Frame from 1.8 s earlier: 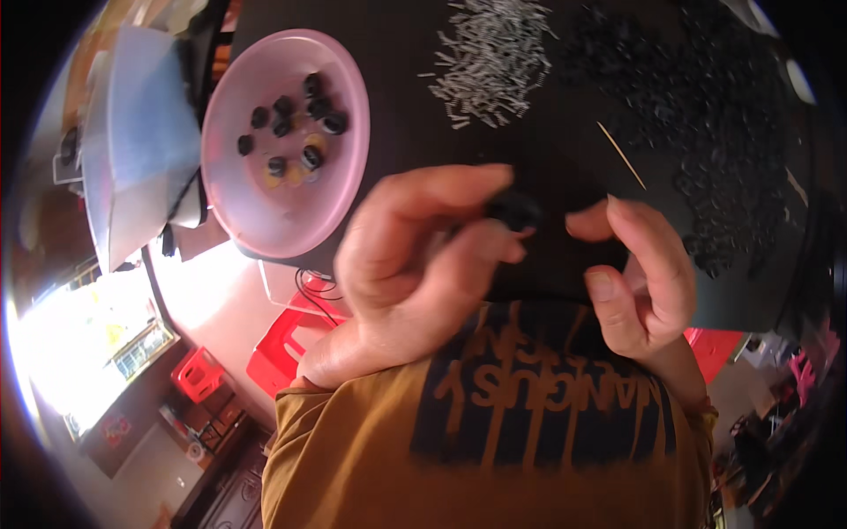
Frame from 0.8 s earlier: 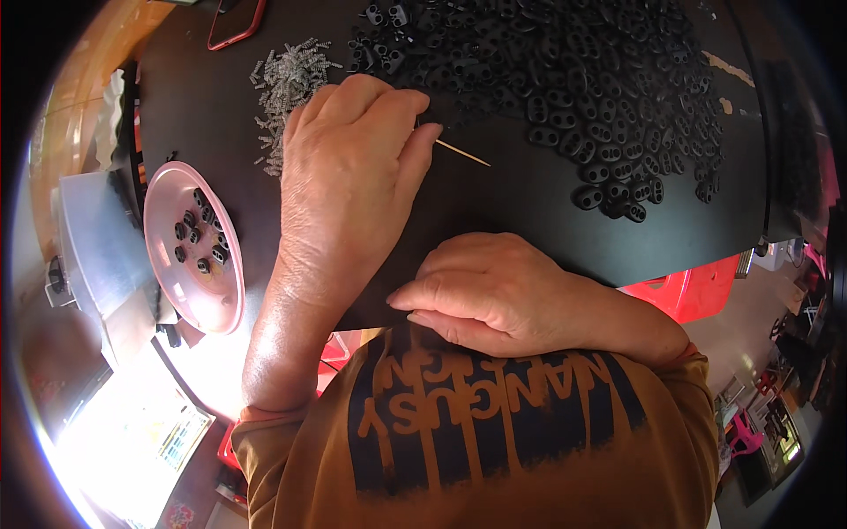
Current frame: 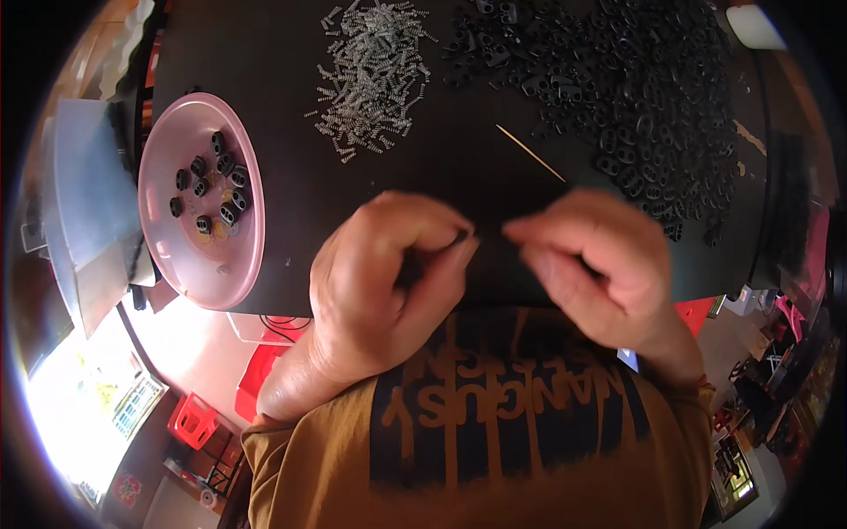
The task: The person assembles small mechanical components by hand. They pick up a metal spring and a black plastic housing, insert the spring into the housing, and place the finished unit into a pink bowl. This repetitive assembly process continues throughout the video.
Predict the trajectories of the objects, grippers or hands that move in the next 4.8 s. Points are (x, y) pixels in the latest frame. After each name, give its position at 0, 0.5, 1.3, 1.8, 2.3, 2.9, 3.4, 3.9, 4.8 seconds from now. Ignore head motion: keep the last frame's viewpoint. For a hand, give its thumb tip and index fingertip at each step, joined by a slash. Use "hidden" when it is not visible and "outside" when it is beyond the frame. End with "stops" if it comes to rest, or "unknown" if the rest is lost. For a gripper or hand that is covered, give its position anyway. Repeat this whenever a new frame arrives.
black plastic plunger insert: (462, 235) (415, 239) (395, 230) (381, 224) (385, 223) (413, 226) (421, 228) (430, 244) (467, 221)
small metal spring: hidden hidden hidden hidden (418, 163) (420, 234) (422, 238) (441, 257) (481, 228)
left hand: (460, 242)/(444, 230) (424, 255)/(414, 224) unknown
right hand: (539, 253)/(522, 233) (435, 92)/(432, 78) (452, 97)/(464, 90) (441, 101)/(459, 97) (438, 165)/(437, 166) (442, 244)/(433, 191) (452, 242)/(441, 203) (462, 269)/(472, 243) (604, 178)/(618, 170)

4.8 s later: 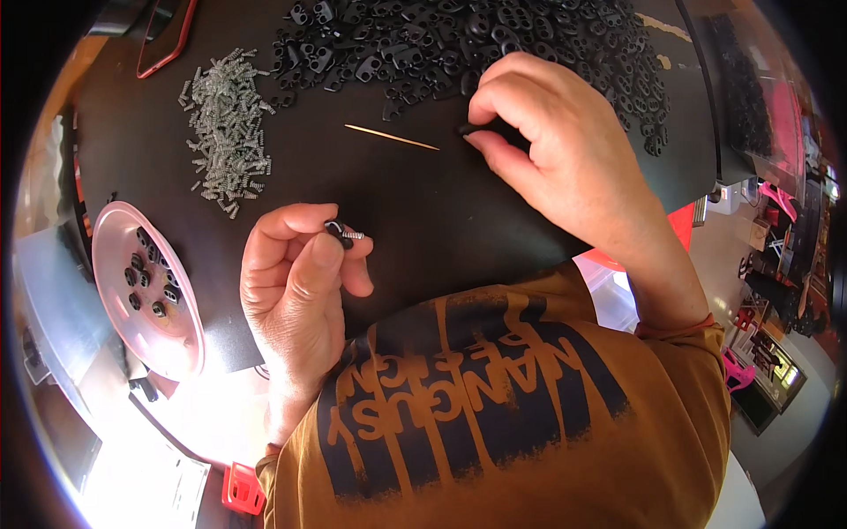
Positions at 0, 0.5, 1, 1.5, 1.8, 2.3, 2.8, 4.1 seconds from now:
black plastic plunger insert: (337, 234) (356, 214) (361, 220) (357, 221) (358, 221) (371, 216) (367, 212) (365, 211)
small metal spring: (353, 235) (375, 209) (379, 210) (375, 212) (376, 211) (390, 207) (378, 208) (376, 203)
black oval plastic housing: (474, 128) (410, 169) (393, 180) (384, 208) (394, 184) (393, 188) (387, 195) (383, 188)
left hand: (315, 236)/(326, 208) (340, 222)/(350, 180) (348, 224)/(352, 195) (344, 228)/(348, 194) (347, 223)/(355, 194) (363, 218)/(361, 186) (362, 224)/(360, 190) (359, 222)/(354, 187)
right hand: (487, 129)/(494, 115) (444, 138)/(396, 138) (429, 158)/(387, 139) (426, 205)/(378, 182) (425, 177)/(377, 162) (425, 183)/(395, 150) (412, 202)/(386, 158) (414, 186)/(389, 155)

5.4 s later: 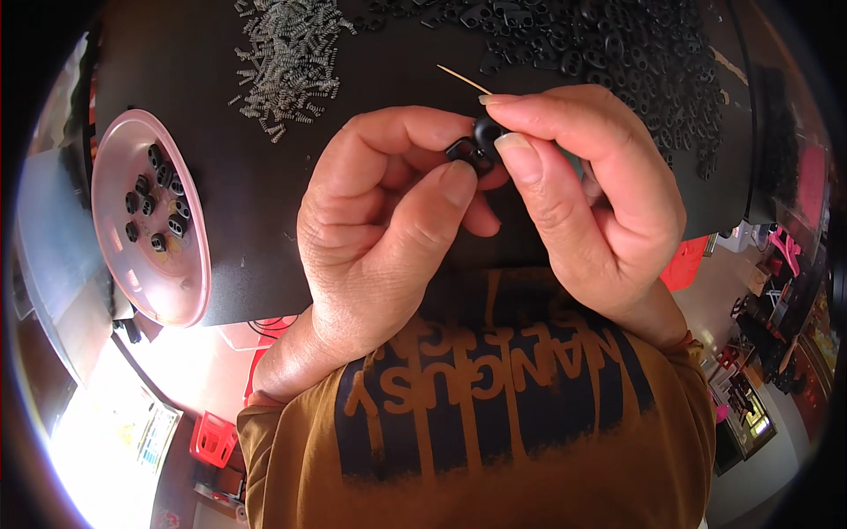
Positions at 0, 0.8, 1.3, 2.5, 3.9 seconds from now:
black plastic plunger insert: (467, 155) (473, 158) (486, 168) (485, 175) (494, 191)
small metal spring: (482, 149) (490, 136) (498, 140) (494, 152) hidden
black oval plastic housing: (491, 138) (493, 134) (507, 145) (490, 150) (499, 181)
left hand: (459, 177)/(454, 118) (469, 203)/(463, 100) (472, 221)/(489, 119) (467, 205)/(465, 101) (489, 216)/(488, 157)
right hand: (524, 148)/(505, 106) (498, 196)/(485, 92) (519, 192)/(492, 96) (506, 206)/(483, 110) (523, 207)/(503, 150)

